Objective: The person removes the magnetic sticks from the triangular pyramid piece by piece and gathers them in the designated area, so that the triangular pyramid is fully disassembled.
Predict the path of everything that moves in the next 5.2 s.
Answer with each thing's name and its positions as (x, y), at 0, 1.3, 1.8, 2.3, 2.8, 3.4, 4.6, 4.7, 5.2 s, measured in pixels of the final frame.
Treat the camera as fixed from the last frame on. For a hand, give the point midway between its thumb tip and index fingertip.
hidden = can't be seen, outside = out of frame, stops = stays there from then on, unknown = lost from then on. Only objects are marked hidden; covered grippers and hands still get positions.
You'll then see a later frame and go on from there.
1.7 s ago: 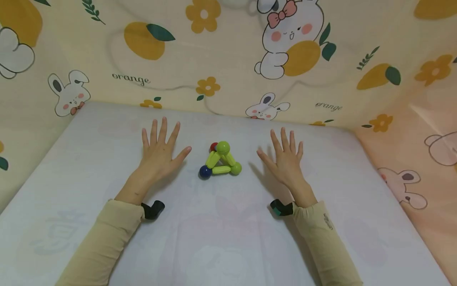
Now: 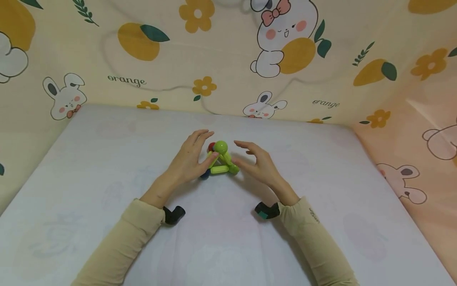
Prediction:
green magnetic ball: (221, 147) (221, 148) (221, 147) (209, 141) (204, 141) (199, 143) (190, 151) (190, 152) (190, 155)
blue magnetic stick: hidden hidden hidden (215, 146) (212, 145) (210, 144) (204, 148) stops
lime green magnetic stick: (228, 159) (228, 159) (228, 159) (233, 156) (240, 152) (246, 147) (255, 154) (255, 153) (256, 157)
left hand: (219, 144) (227, 148) (227, 148) (215, 142) (212, 141) (207, 142) (198, 151) stops
right hand: (238, 151) (231, 159) (231, 159) (236, 158) (242, 154) (248, 149) (259, 153) (259, 152) (259, 157)

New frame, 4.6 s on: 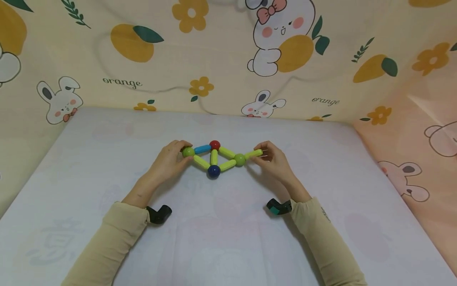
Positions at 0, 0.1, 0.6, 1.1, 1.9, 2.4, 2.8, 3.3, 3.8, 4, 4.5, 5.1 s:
right hand: (258, 153) (258, 152) (258, 157) (257, 161) (235, 146) (218, 146) (209, 146) (206, 150) (206, 150) (206, 148) (210, 150) (208, 163)

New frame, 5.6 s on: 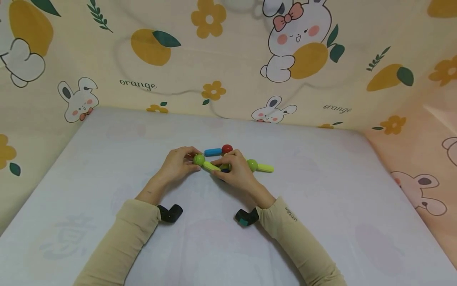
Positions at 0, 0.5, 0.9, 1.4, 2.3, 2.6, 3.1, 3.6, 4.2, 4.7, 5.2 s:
green magnetic ball: (199, 160) (199, 160) (198, 159) (196, 144) (197, 132) stops
lime green magnetic stick: (211, 167) (218, 171) stops
dark blue magnetic ball: (226, 174) (226, 174) (226, 174) (226, 174) (226, 174) (226, 174) (226, 174) (226, 174) (234, 180) stops
left hand: (205, 161) (204, 161) (204, 159) (201, 145) (201, 132) (201, 133) (197, 135) (196, 147) (211, 165) (222, 171) (220, 174)
right hand: (217, 168) (223, 173) (227, 174) (231, 175) (231, 176) (231, 175) (231, 176) (237, 173) (242, 177) stops

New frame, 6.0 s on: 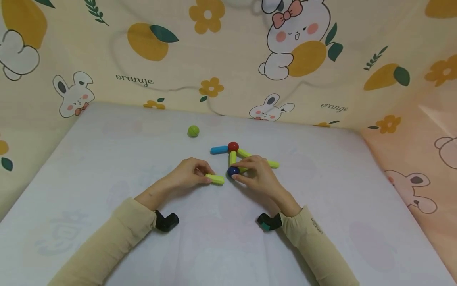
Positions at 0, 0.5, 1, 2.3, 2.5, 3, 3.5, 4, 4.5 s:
lime green magnetic stick: (215, 179) (210, 175) (197, 160) (190, 152) stops
left hand: (216, 176) (212, 175) (198, 160) (195, 149) (198, 146) (215, 148) (223, 155) stops
right hand: (237, 173) (239, 172) (239, 172) (240, 179) (240, 178) (240, 153) (237, 150) stops

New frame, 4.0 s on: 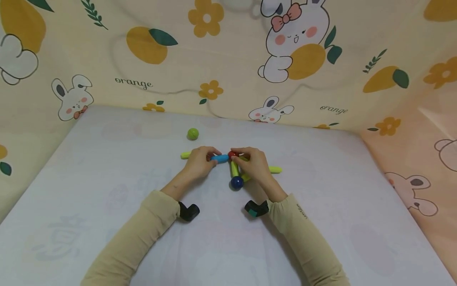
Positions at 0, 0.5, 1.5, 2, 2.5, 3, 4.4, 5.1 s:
blue magnetic stick: (219, 159) (220, 158) (195, 162) (191, 166) stops
lime green magnetic stick: (234, 168) (234, 168) (234, 168) (234, 168) (234, 168) (234, 168) (234, 168) (236, 178)
left hand: (223, 158) (222, 158) (196, 161) (192, 165) (190, 163) (199, 156) (229, 156) (233, 160)
right hand: (236, 153) (236, 153) (237, 154) (236, 154) (237, 154) (248, 159) (251, 163) (247, 165)

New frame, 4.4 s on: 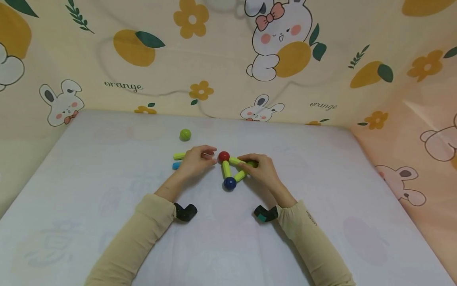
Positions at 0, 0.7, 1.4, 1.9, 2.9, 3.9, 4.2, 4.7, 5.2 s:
red magnetic ball: (224, 157) (219, 161) (216, 162) (213, 165) (213, 167) (214, 156) (213, 148) (209, 143) (208, 143)
dark blue magnetic ball: (229, 184) (229, 189) (232, 188) (240, 191) stops
lime green magnetic stick: (226, 169) (223, 175) (224, 175) (224, 177) (223, 177) (230, 178) stops
left hand: (221, 156) (225, 159) (222, 161) (219, 165) (219, 167) (219, 154) (219, 146) (214, 140) (212, 140)
right hand: (243, 162) (239, 164) (240, 161) (240, 161) (230, 179) (237, 180) stops

